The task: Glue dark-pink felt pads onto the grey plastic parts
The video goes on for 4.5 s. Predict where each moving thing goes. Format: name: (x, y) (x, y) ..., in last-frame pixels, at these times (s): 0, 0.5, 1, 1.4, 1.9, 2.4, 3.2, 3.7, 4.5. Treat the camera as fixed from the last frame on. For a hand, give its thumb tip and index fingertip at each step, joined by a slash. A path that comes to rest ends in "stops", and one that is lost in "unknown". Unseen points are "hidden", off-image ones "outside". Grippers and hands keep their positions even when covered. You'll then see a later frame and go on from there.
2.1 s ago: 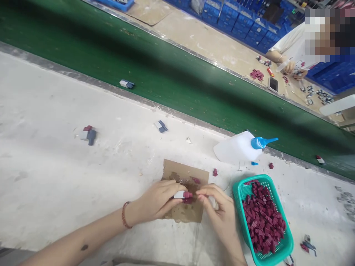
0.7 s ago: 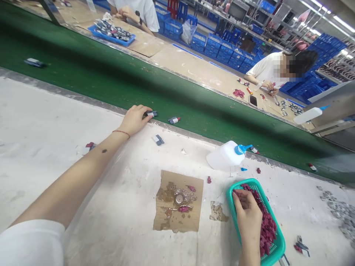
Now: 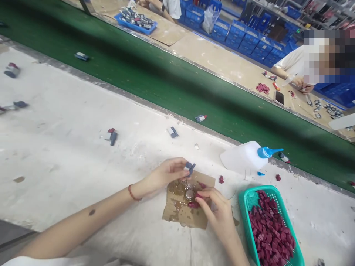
grey and blue plastic part: (190, 168) (179, 175) (182, 181) (186, 188) (186, 192) (189, 191) (195, 109) (221, 124) (221, 124)
grey and blue plastic part: (82, 56) (82, 56) (82, 56) (82, 56) (82, 56) (82, 56) (82, 56) (158, 89) (160, 91)
dark-pink felt pad: (199, 195) (191, 195) (203, 193) (198, 194) (195, 194) (195, 192) (201, 109) (226, 126) (226, 126)
left hand: (194, 173)/(189, 171) (189, 179)/(190, 169) (188, 184)/(189, 188) (190, 192)/(191, 195) (191, 195)/(192, 199) (193, 192)/(192, 197) (185, 111)/(191, 107) (152, 94)/(149, 83) (141, 89)/(149, 96)
right hand: (199, 196)/(196, 197) (192, 197)/(186, 199) (202, 194)/(202, 194) (200, 196)/(200, 194) (196, 196)/(194, 196) (198, 194)/(194, 194) (214, 189)/(208, 182) (266, 214)/(259, 208) (255, 212)/(249, 208)

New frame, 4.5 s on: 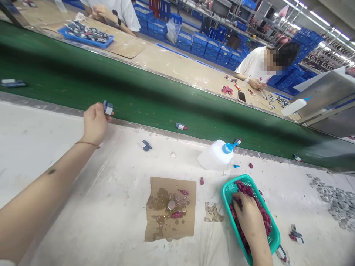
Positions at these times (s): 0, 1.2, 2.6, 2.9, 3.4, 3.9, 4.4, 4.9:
grey and blue plastic part: (108, 108) (138, 186) (151, 197) (152, 200) (160, 203) (152, 145) (159, 130) (159, 130)
grey and blue plastic part: (12, 83) (12, 83) (12, 83) (12, 83) (12, 83) (12, 83) (12, 83) (128, 120)
dark-pink felt pad: hidden (166, 201) (167, 197) (164, 199) (172, 206) (164, 143) (167, 128) (167, 128)
dark-pink felt pad: hidden hidden hidden hidden hidden hidden (240, 199) (197, 197)
left hand: (98, 104)/(109, 111) (159, 186)/(160, 178) (167, 202)/(167, 196) (169, 206)/(167, 199) (170, 209)/(172, 203) (163, 147)/(162, 140) (144, 119)/(147, 110) (132, 117)/(137, 114)
right hand: (235, 200)/(231, 198) (173, 201)/(173, 208) (176, 198)/(174, 199) (174, 200)/(171, 206) (185, 206)/(179, 206) (234, 212)/(231, 211) (240, 203)/(241, 199) (199, 195)/(198, 196)

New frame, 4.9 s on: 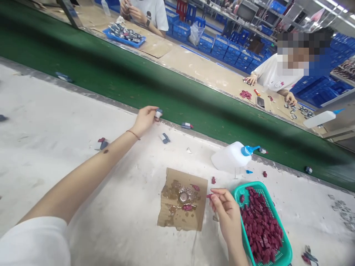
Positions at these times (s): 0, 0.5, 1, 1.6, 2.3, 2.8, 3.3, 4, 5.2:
grey and blue plastic part: (158, 114) (170, 170) (170, 182) (175, 189) (174, 192) (174, 165) (180, 121) (231, 140) (231, 140)
grey and blue plastic part: (165, 138) (165, 138) (165, 138) (165, 138) (165, 138) (165, 138) (167, 145) (170, 159) (175, 191)
dark-pink felt pad: (210, 196) (182, 193) (183, 193) (187, 191) (183, 193) (182, 166) (186, 121) (234, 139) (234, 139)
dark-pink felt pad: hidden hidden hidden hidden hidden hidden hidden (195, 193) (186, 192)
left hand: (157, 112)/(161, 110) (177, 174)/(181, 166) (179, 191)/(180, 183) (180, 196)/(182, 192) (180, 199)/(180, 197) (178, 170)/(178, 165) (179, 126)/(183, 119) (174, 154)/(174, 156) (176, 188)/(172, 205)
right hand: (212, 194)/(210, 195) (185, 195)/(184, 202) (185, 193)/(184, 200) (192, 188)/(189, 193) (184, 193)/(182, 200) (245, 197)/(244, 194) (242, 196)/(242, 196) (201, 195)/(198, 198) (193, 196)/(192, 197)

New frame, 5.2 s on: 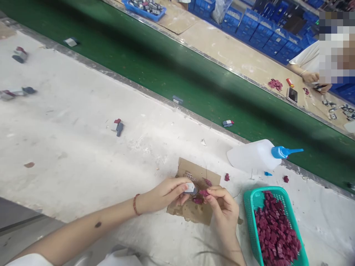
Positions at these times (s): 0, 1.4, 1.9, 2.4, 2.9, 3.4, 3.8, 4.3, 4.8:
grey and blue plastic part: (190, 188) (197, 179) (191, 106) (202, 108) stops
grey and blue plastic part: (177, 100) (177, 100) (177, 100) (223, 123) (204, 147) (187, 173) (189, 175) (193, 189) (191, 191)
dark-pink felt pad: (204, 193) (208, 182) (197, 103) (206, 106) stops
dark-pink felt pad: hidden hidden hidden (271, 211) (213, 188) (196, 191) (200, 189) (203, 190) (200, 193)
left hand: (190, 183)/(184, 199) (191, 181)/(197, 175) (187, 111)/(189, 102) (215, 125)/(221, 124) (203, 151)/(205, 141) (192, 173)/(195, 170) (192, 178)/(193, 182) (195, 195)/(194, 191) (196, 197)/(192, 196)
right hand: (207, 194)/(205, 194) (252, 202)/(246, 197) (260, 213)/(254, 216) (273, 208)/(261, 204) (213, 187)/(207, 189) (197, 190)/(196, 197) (204, 186)/(201, 192) (210, 186)/(208, 196) (205, 189)/(202, 199)

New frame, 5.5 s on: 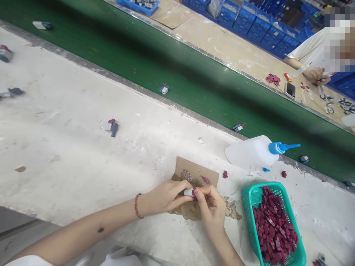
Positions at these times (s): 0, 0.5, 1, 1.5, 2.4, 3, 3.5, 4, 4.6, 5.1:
grey and blue plastic part: (188, 192) (192, 167) (315, 156) stops
grey and blue plastic part: (164, 89) (164, 89) (181, 98) (191, 104) (185, 174) (175, 173) (178, 171) (179, 181) (185, 185) (187, 189)
dark-pink felt pad: (195, 193) (200, 167) (215, 106) stops
dark-pink felt pad: hidden hidden hidden (264, 205) (208, 187) (193, 187) (193, 189) (200, 190) (196, 191) (194, 193)
left hand: (193, 197)/(189, 196) (191, 170)/(192, 165) (198, 109)/(200, 102) (190, 101)/(194, 101) (193, 174)/(192, 167) (192, 183)/(184, 171) (191, 178)/(194, 176) (191, 190)/(186, 184) (192, 194)/(203, 181) (192, 196)/(200, 188)
right hand: (196, 188)/(195, 199) (260, 198)/(256, 196) (263, 192)/(256, 191) (263, 199)/(250, 197) (209, 183)/(205, 182) (196, 188)/(199, 199) (197, 187)/(199, 196) (207, 189)/(209, 193) (204, 193)/(203, 196) (199, 193)/(199, 197)

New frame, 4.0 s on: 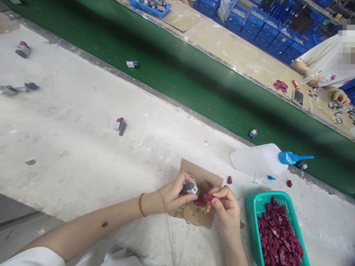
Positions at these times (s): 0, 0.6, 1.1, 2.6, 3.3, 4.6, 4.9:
grey and blue plastic part: (191, 188) (196, 193) (197, 197) (230, 115) stops
grey and blue plastic part: (132, 64) (132, 64) (132, 64) (179, 92) (195, 152) (201, 193) (203, 196)
dark-pink felt pad: (208, 197) (204, 199) (202, 200) (233, 112) stops
dark-pink felt pad: hidden hidden hidden (272, 224) (204, 194) (206, 194) (201, 194)
left hand: (195, 195)/(190, 188) (197, 199)/(207, 186) (196, 201)/(204, 193) (185, 96)/(183, 88) (196, 155)/(195, 150) (194, 194)/(199, 192) (196, 197)/(199, 194)
right hand: (213, 196)/(213, 199) (209, 199)/(207, 202) (204, 199)/(203, 203) (277, 222)/(266, 217) (202, 193)/(202, 197) (211, 190)/(206, 195) (206, 190)/(202, 195)

